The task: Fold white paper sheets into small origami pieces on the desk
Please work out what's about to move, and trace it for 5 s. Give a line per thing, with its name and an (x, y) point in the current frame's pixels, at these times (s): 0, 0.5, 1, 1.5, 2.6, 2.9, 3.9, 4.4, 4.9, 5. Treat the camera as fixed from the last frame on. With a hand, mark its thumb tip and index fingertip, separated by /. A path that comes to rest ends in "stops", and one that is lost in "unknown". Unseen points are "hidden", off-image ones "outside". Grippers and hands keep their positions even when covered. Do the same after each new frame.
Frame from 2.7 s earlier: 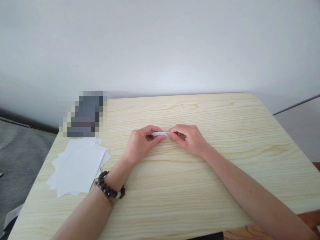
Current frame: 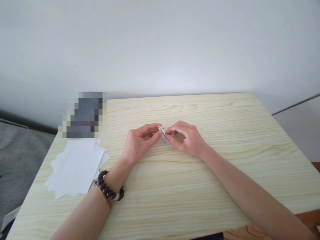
left hand: (164, 133)/(162, 126) (163, 134)/(164, 127) (160, 133)/(156, 141) (159, 134)/(155, 142) (158, 130)/(162, 131) (164, 133)/(162, 133) (163, 132)/(160, 131) (163, 131)/(160, 132) (162, 131)/(161, 130) (163, 132)/(161, 129)
right hand: (168, 137)/(167, 137) (169, 135)/(167, 133) (168, 133)/(169, 135) (166, 135)/(167, 133) (173, 132)/(166, 133) (171, 135)/(168, 133) (169, 133)/(167, 129) (168, 132)/(168, 133) (167, 136)/(166, 134) (167, 135)/(165, 133)

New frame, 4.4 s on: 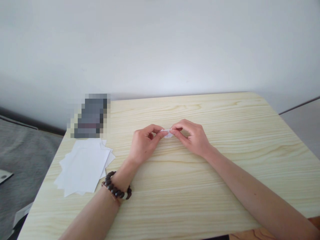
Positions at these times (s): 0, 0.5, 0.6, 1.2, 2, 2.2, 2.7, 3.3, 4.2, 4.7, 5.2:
left hand: (167, 131)/(164, 132) (166, 131)/(164, 130) (167, 132)/(165, 129) (161, 125)/(162, 124) (168, 136)/(164, 133) (164, 130)/(161, 130) (167, 133)/(163, 133) (163, 134)/(164, 133) (156, 136)/(167, 138) (163, 134)/(165, 132) (164, 133)/(164, 133)
right hand: (172, 132)/(172, 133) (170, 136)/(170, 134) (171, 135)/(169, 133) (176, 126)/(175, 126) (176, 128)/(174, 126) (175, 128)/(175, 128) (170, 133)/(174, 133) (170, 133)/(170, 135) (178, 134)/(171, 140) (173, 137)/(172, 134) (170, 134)/(171, 135)

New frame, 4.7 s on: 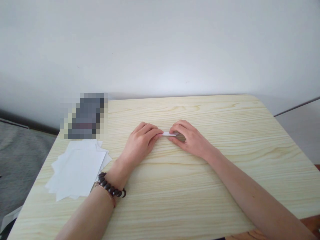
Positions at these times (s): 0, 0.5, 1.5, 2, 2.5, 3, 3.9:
left hand: (161, 135)/(164, 133) (162, 134)/(162, 134) (164, 139)/(165, 134) (159, 135)/(161, 130) (158, 142)/(163, 139) (160, 139)/(162, 138) (160, 137)/(161, 137)
right hand: (171, 138)/(170, 136) (169, 135)/(169, 137) (173, 131)/(173, 132) (174, 135)/(173, 131) (175, 138)/(171, 133) (176, 138)/(174, 128) (172, 140)/(170, 140)

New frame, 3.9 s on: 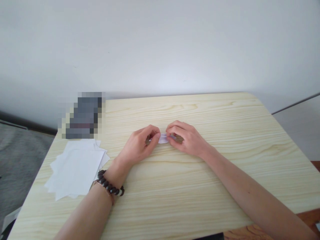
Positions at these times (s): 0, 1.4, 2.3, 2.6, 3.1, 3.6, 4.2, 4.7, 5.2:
right hand: (170, 139)/(168, 139) (171, 135)/(169, 136) (170, 138)/(166, 136) (174, 135)/(170, 134) (175, 134)/(171, 134) (174, 136)/(170, 137) (167, 141)/(165, 140) stops

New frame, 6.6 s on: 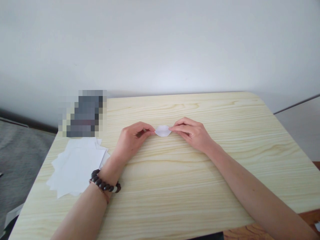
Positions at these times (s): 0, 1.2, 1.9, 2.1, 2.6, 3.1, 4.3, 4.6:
small white folded paper boat: (162, 131) (163, 129) (186, 112) (223, 104) (245, 100) stops
white square paper sheet: (79, 170) (79, 170) (79, 170) (79, 170) (79, 170) (79, 170) (129, 150) (160, 127)
left hand: (154, 131)/(155, 132) (156, 131)/(153, 129) (156, 128)/(157, 125) (165, 127)/(167, 123) (171, 128)/(173, 123) (174, 142)/(174, 127) (123, 163)/(137, 155) (162, 140)/(169, 134)
right hand: (176, 131)/(169, 131) (174, 128)/(174, 127) (198, 109)/(194, 110) (233, 103)/(230, 103) (258, 100)/(256, 99) (212, 116)/(208, 113) (169, 125)/(166, 126) (181, 118)/(179, 111)

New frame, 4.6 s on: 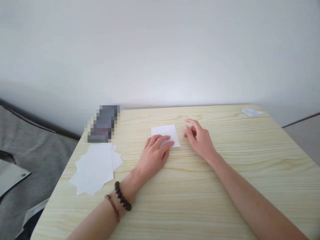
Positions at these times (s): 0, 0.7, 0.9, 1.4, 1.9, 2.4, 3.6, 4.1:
white square paper sheet: (166, 136) (171, 134) (170, 139) (168, 140) (169, 143) (169, 146) stops
left hand: (167, 148)/(174, 143) (161, 143)/(167, 133) (158, 137)/(154, 123) (164, 139)/(164, 138) (165, 141)/(164, 135) (164, 141)/(165, 140) stops
right hand: (185, 128)/(183, 122) (180, 130)/(175, 134) (177, 136)/(175, 129) (176, 143)/(172, 137) (183, 141)/(171, 138) (180, 142)/(169, 138) (174, 140)/(172, 144) (174, 140)/(173, 145)

